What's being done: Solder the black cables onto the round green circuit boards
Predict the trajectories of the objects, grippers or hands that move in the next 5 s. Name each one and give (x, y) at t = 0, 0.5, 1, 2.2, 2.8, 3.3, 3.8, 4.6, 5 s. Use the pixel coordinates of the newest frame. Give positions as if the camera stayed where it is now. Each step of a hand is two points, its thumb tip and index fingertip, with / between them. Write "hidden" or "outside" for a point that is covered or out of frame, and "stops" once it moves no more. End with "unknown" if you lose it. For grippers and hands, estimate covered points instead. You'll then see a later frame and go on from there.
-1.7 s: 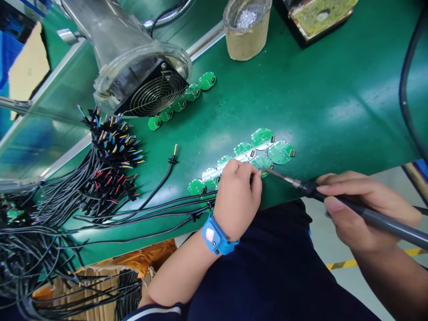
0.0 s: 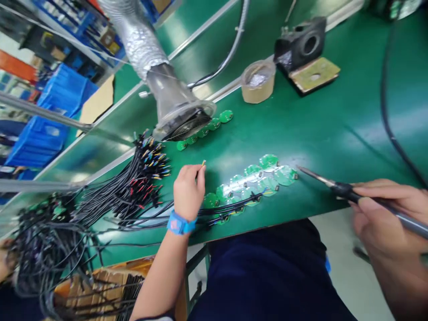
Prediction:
soldering iron: (371, 203) (390, 220) (383, 218) (377, 217) (376, 210) (369, 213) (374, 214) outside (325, 132)
long black cable with yellow and blue leads: (171, 204) (229, 198) (236, 198) (239, 198) (238, 198) (236, 198) (235, 197) (238, 196) (258, 232)
left hand: (208, 169)/(210, 170) (285, 185)/(284, 187) (287, 186)/(286, 188) (287, 183)/(284, 191) (284, 182)/(284, 187) (283, 180)/(282, 186) (281, 179)/(281, 186) (283, 179)/(280, 184) (236, 223)/(228, 199)
right hand: (359, 197)/(360, 193) (364, 212)/(368, 204) (354, 213)/(355, 202) (344, 208)/(344, 201) (352, 202)/(352, 192) (337, 203)/(336, 196) (345, 207)/(344, 197) (394, 114)/(390, 105) (293, 131)/(288, 113)

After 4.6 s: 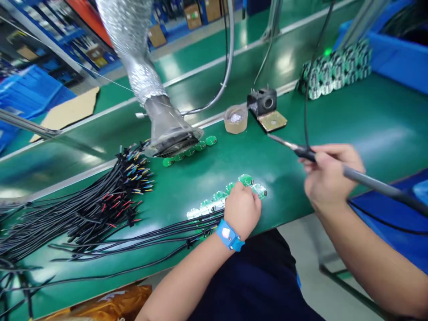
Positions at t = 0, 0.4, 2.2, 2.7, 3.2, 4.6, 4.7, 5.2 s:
soldering iron: (334, 166) (280, 160) hidden hidden (267, 221) (240, 228) (239, 229) (236, 231)
long black cable with yellow and blue leads: (219, 211) (236, 246) (236, 246) (236, 246) (236, 246) hidden hidden hidden
strip of round green circuit boards: (226, 211) (226, 211) hidden hidden (218, 226) (207, 229) stops
short black cable with red lead: hidden hidden hidden hidden (166, 248) (154, 251) stops
short black cable with red lead: hidden hidden hidden (167, 211) (186, 199) stops
short black cable with red lead: hidden hidden hidden (169, 204) (188, 193) (185, 194) stops
left hand: (255, 195)/(253, 199) (216, 237)/(209, 214) (119, 241)/(120, 223) (155, 218)/(157, 207) (184, 209)/(184, 206) (192, 235)/(193, 235) stops
right hand: (311, 153)/(308, 147) (260, 157)/(256, 144) unknown

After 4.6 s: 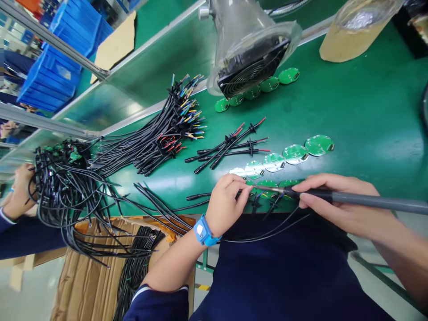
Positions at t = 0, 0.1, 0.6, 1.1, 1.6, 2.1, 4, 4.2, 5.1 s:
soldering iron: (331, 196) (330, 196) (326, 198) (323, 198) (324, 197) (324, 195) (356, 186) (362, 184) (357, 183)
short black cable with red lead: (209, 194) (209, 195) (209, 193) (209, 193) (209, 193) (209, 193) (224, 191) stops
short black cable with red lead: (214, 149) (214, 149) (214, 149) (214, 149) (214, 149) (214, 149) (221, 140) (220, 140) (225, 195)
left hand: (251, 189)/(250, 190) (251, 189)/(249, 191) (251, 189)/(249, 190) (251, 191)/(250, 190) (252, 191)/(250, 190) (252, 192)/(250, 190) (235, 138)/(233, 135) (231, 131)/(232, 132) (267, 191)/(267, 193)
right hand: (299, 197)/(295, 189) (299, 196)/(295, 189) (301, 198)/(296, 193) (301, 200)/(294, 192) (303, 197)/(298, 191) (306, 195)/(301, 187) (334, 187)/(331, 178) (334, 184)/(328, 176) (329, 189)/(318, 182)

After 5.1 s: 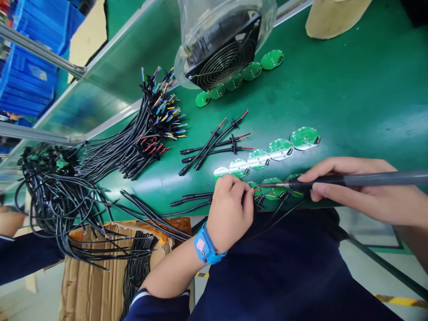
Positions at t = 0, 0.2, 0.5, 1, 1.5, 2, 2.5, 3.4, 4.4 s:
soldering iron: (341, 181) (338, 182) (337, 182) (335, 185) (339, 184) (360, 175) (371, 177) hidden (373, 179)
short black cable with red lead: (204, 149) (204, 149) (204, 149) (204, 149) (204, 149) (204, 149) (204, 141) (226, 181) (229, 179)
left hand: (251, 191)/(252, 192) (251, 191)/(252, 192) (251, 190)/(253, 192) (254, 190)/(251, 192) (254, 190)/(251, 192) (251, 179)/(247, 180) (221, 120)/(218, 130) (273, 184)/(273, 186) (275, 186)/(274, 187)
right hand: (313, 187)/(302, 180) (312, 188)/(301, 181) (316, 187)/(307, 179) (316, 191)/(308, 184) (326, 187)/(318, 182) (351, 174)/(352, 171) (349, 174)/(347, 175) unknown

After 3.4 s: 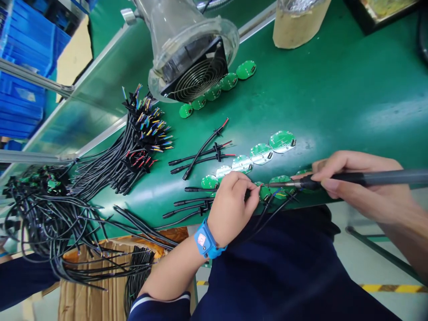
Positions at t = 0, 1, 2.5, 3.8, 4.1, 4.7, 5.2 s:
soldering iron: hidden (342, 178) hidden (397, 183) (402, 183) (396, 189) (399, 182)
short black cable with red lead: (213, 190) (215, 188) (243, 182) stops
short black cable with red lead: (204, 146) (204, 146) (209, 141) (222, 198) stops
left hand: (257, 189)/(258, 191) (260, 190)/(259, 192) (231, 137)/(227, 136) (284, 181)/(284, 186) stops

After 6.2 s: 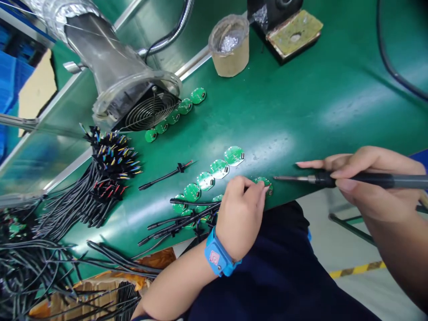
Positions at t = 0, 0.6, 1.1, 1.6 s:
soldering iron: (358, 180) (351, 183) (351, 180) (346, 182)
right hand: (333, 182)/(339, 179) (326, 188)/(329, 184) (332, 181)/(337, 178) (322, 185)/(325, 182)

